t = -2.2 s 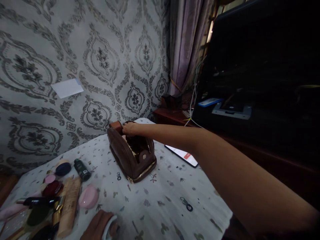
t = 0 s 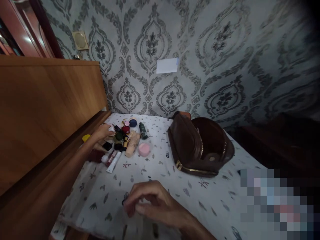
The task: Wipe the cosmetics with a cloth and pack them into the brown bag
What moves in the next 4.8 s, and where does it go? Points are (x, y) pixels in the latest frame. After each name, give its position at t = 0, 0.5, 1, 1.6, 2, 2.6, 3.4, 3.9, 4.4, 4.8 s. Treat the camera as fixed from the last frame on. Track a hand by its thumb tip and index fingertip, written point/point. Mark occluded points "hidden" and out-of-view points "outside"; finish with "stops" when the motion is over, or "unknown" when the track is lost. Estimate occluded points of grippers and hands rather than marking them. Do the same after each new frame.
glittery gold square compact: hidden (112, 133) (137, 145) (154, 162) (160, 168) (153, 165) (166, 174) (157, 186) (163, 178) (163, 169)
white wiping cloth: hidden (110, 131) (128, 146) (143, 163) (158, 165) (143, 163) (146, 163) (149, 164) (155, 166) (151, 162)
left hand: (117, 132)/(115, 131) (115, 138)/(113, 131) (136, 151)/(134, 139) (144, 154)/(145, 150) (162, 162)/(162, 163) (143, 152)/(144, 160) (158, 180)/(153, 172) (152, 165)/(151, 163) (161, 181)/(160, 161) (155, 167)/(154, 158)
right hand: (135, 201)/(125, 203) (141, 186)/(133, 186) (155, 171)/(144, 160) (151, 169)/(156, 172) (153, 172)/(158, 174) (150, 169)/(151, 166) (165, 167)/(167, 164) (157, 175)/(157, 172) (165, 166)/(164, 165) (169, 162)/(163, 162)

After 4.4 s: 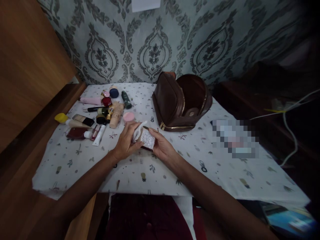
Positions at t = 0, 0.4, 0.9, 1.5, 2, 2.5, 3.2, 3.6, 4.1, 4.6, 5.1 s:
glittery gold square compact: (147, 139) (147, 131) (142, 131) (143, 129) (138, 133) (142, 129) (144, 126) (139, 130) (137, 132) (145, 133) (138, 133)
white wiping cloth: (138, 130) (134, 127) (132, 125) (133, 126) (126, 123) (131, 125) (132, 122) (132, 122) (128, 126) (131, 125) (135, 125)
left hand: (145, 142)/(143, 124) (138, 131)/(137, 123) (136, 137)/(136, 117) (137, 130)/(136, 122) (129, 123)/(129, 122) (137, 130)/(135, 119) (135, 128)/(134, 117) (129, 127)/(134, 122) (129, 128)/(134, 124) (141, 130)/(148, 130) (131, 131)/(134, 127)
right hand: (148, 128)/(148, 128) (152, 124)/(148, 126) (145, 132)/(144, 123) (148, 128)/(148, 127) (143, 135)/(142, 125) (147, 129)/(147, 125) (146, 130)/(148, 124) (141, 136)/(148, 133) (140, 143)/(146, 120) (141, 142)/(148, 118) (141, 142)/(148, 117)

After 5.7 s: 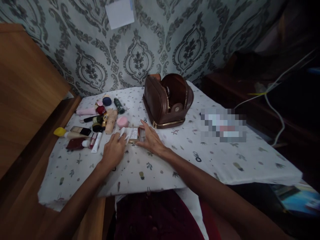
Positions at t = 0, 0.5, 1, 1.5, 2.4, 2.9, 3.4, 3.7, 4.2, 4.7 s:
glittery gold square compact: (133, 135) (134, 134) (133, 136) (136, 137) (136, 133) (134, 132) (134, 132) (132, 133) (136, 125) (160, 110)
white wiping cloth: (127, 133) (133, 136) (122, 130) (136, 127) (130, 127) (139, 139) (122, 131) (121, 138) (122, 132) (147, 114)
left hand: (125, 140)/(125, 134) (132, 147)/(133, 146) (120, 138)/(120, 136) (132, 132)/(132, 131) (128, 133)/(127, 130) (131, 146)/(142, 142) (122, 135)/(127, 136) (126, 136)/(129, 127) (132, 132)/(130, 122) (150, 120)/(153, 117)
right hand: (136, 143)/(139, 120) (137, 141)/(137, 124) (134, 136)/(134, 138) (138, 129)/(139, 136) (140, 126)/(140, 133) (141, 126)/(140, 133) (137, 132)/(138, 132) (138, 133)/(134, 130) (143, 127)/(142, 120) (161, 101)/(160, 95)

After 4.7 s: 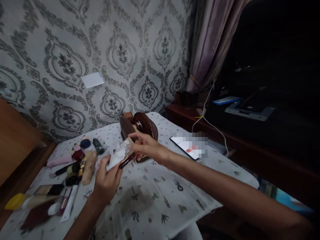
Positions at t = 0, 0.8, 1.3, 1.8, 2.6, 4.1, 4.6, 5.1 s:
glittery gold square compact: (128, 151) (137, 128) (137, 130) (138, 132) (137, 130) hidden hidden hidden
white wiping cloth: (117, 157) (115, 176) (121, 173) stops
left hand: (120, 163)/(123, 159) (117, 178)/(121, 174) (119, 178)/(124, 173) stops
right hand: (125, 144)/(127, 137) (139, 126)/(137, 124) (141, 131)/(138, 126) (144, 141)/(140, 136) (144, 135)/(140, 133) (138, 128)/(135, 128) unknown

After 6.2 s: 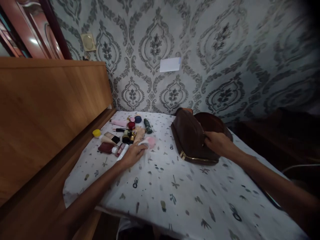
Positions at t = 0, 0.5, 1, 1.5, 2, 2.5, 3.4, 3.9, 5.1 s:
white wiping cloth: (145, 144) (131, 145) (164, 155) (94, 132) (119, 140) (159, 152) (158, 152) (154, 147) (153, 150)
foundation bottle with black cap: (112, 137) (112, 137) (112, 137) (112, 137) (114, 136) (159, 160) (159, 161) (161, 160) (164, 155)
left hand: (144, 150)/(148, 149) (135, 149)/(135, 154) (161, 162)/(164, 160) (116, 135)/(110, 131) (119, 140)/(113, 131) (159, 163)/(167, 154) (158, 158)/(161, 155) (156, 151)/(157, 150) (157, 155)/(158, 145)
right hand: (206, 137)/(202, 140) (190, 154)/(184, 151) (156, 169)/(151, 172) (158, 165)/(154, 167) (159, 166)/(153, 168) (157, 168)/(162, 149) (157, 167)/(158, 160) (158, 164)/(159, 162) (164, 158)/(163, 162)

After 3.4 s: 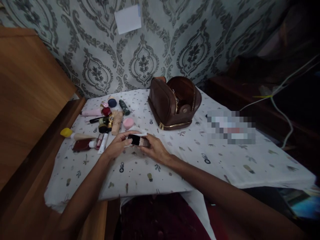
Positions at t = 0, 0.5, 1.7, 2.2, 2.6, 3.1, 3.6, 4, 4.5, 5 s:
white wiping cloth: (133, 133) (129, 129) (130, 131) (140, 133) (130, 128) (139, 131) (151, 140) (142, 135) (148, 136) (147, 136)
foundation bottle with black cap: (138, 141) (139, 138) (140, 133) (143, 134) (140, 134) (147, 131) (152, 128) (148, 132) (151, 131) (150, 131)
left hand: (133, 140)/(139, 134) (132, 132)/(134, 130) (135, 136)/(134, 125) (138, 141)/(145, 129) (131, 136)/(135, 124) (138, 141)/(143, 128) (145, 147)/(157, 141) (139, 142)/(148, 132) (141, 145)/(152, 134) (140, 143)/(150, 134)
right hand: (138, 146)/(138, 139) (137, 144)/(140, 141) (141, 137)/(143, 140) (145, 131)/(141, 139) (141, 136)/(142, 143) (148, 128)/(143, 134) (152, 125)/(150, 131) (149, 128)/(147, 131) stops

